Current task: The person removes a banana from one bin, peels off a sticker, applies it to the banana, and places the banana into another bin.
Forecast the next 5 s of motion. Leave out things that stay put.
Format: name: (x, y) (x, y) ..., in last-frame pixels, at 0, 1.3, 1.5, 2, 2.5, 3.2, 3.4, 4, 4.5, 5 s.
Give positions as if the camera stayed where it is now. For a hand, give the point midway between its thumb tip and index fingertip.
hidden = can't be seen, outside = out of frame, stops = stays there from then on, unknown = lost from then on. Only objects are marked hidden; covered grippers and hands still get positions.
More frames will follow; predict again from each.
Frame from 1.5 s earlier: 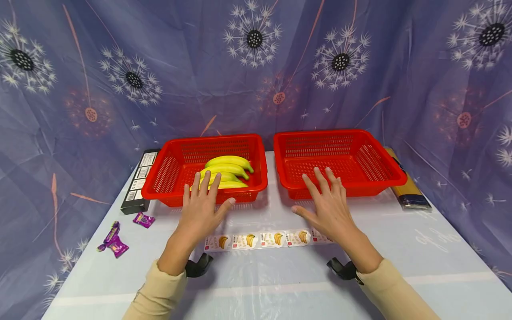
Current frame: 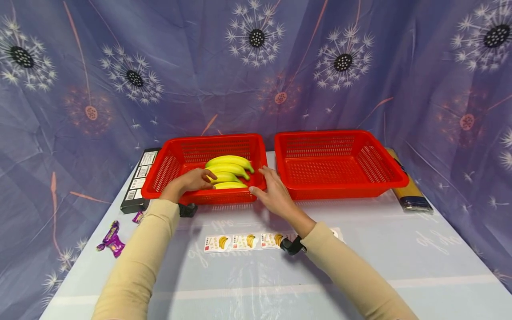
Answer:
yellow banana: (227, 185) (224, 179) (219, 161) (217, 186) (246, 217) (268, 215) stops
left hand: (215, 184) (211, 178) (202, 167) (200, 195) (229, 223) (259, 219) (259, 219) (257, 216) (289, 232) (301, 245)

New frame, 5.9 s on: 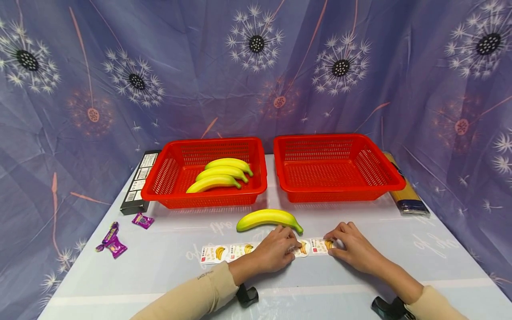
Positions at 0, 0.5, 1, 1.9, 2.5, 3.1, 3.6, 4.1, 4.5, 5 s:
white banana-print sticker: (322, 246) (322, 246) (322, 247) (326, 245) (298, 233) (278, 232) (271, 225) (269, 215) stops
left hand: (298, 253) (298, 253) (298, 253) (298, 254) (292, 240) (271, 235) (265, 227) (260, 218) stops
right hand: (329, 249) (329, 249) (329, 250) (336, 246) (306, 233) (284, 232) (281, 228) (278, 220) stops

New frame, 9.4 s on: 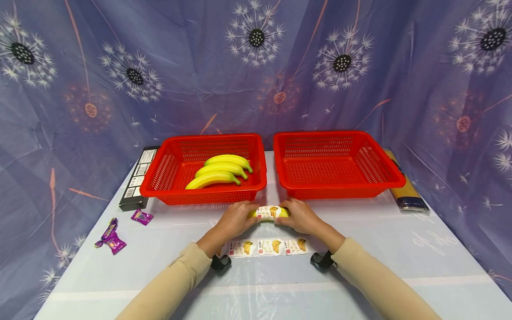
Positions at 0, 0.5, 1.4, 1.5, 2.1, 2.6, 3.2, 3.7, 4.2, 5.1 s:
yellow banana: (269, 212) (270, 214) (269, 213) (269, 213) (267, 215) (266, 217) (266, 218) (266, 218) (282, 203) (329, 165)
white banana-print sticker: (268, 212) (271, 213) (268, 212) (267, 212) (266, 215) (265, 217) (264, 217) (264, 217) (279, 201) (326, 163)
left hand: (261, 215) (269, 215) (265, 214) (262, 214) (251, 220) (247, 223) (247, 224) (247, 223) (261, 209) (310, 167)
right hand: (277, 217) (277, 218) (277, 218) (276, 219) (275, 220) (274, 222) (317, 201) (339, 190) stops

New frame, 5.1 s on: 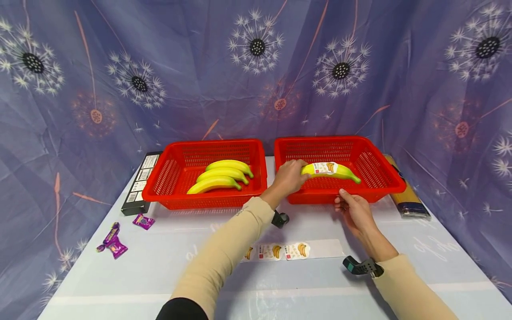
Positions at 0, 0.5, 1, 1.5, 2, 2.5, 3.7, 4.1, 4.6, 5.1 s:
yellow banana: (329, 170) (315, 180) (318, 185) stops
yellow banana: (214, 183) (214, 183) (214, 183) (214, 183) (214, 183) (214, 183) (214, 183) (220, 183) (217, 171) (218, 161)
white banana-print sticker: (326, 168) (319, 179) (317, 185) stops
left hand: (310, 172) (307, 181) (305, 182) (308, 174) (267, 160) (222, 164) (201, 186) (202, 187) (200, 176) (199, 172)
right hand: (341, 195) (341, 195) (341, 195) (336, 198) (307, 199) (268, 192) (256, 184) stops

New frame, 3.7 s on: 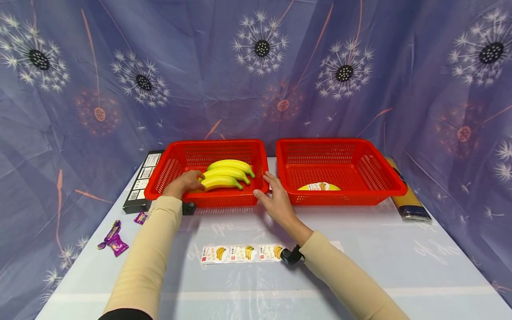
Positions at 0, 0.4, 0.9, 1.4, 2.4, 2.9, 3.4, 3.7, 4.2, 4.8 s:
yellow banana: (217, 182) (222, 183) (219, 171) (221, 160) (242, 223) (262, 220) stops
left hand: (203, 185) (204, 186) (202, 176) (202, 171) (224, 228) (247, 223) (251, 222) (253, 223) (277, 246) (283, 257)
right hand: (259, 184) (259, 185) (259, 184) (259, 184) (259, 184) (259, 184) (260, 186) (268, 199) (295, 235) (302, 253)

